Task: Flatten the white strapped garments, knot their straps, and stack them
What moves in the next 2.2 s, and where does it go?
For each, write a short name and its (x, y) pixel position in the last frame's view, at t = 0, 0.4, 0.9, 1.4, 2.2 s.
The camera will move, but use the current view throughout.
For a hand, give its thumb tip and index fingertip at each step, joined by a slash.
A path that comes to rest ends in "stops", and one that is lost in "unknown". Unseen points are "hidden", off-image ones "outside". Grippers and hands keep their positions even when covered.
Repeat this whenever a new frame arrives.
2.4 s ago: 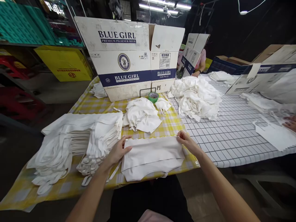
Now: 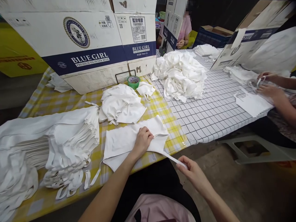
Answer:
left hand: (153, 135)/(154, 138) (151, 133)/(152, 138) (149, 129)/(147, 133) (150, 128)/(147, 133) (149, 129)/(145, 136)
right hand: (178, 165)/(180, 168) (190, 162)/(190, 166) (214, 152)/(209, 150) (224, 138)/(221, 140) (166, 130)/(167, 133)

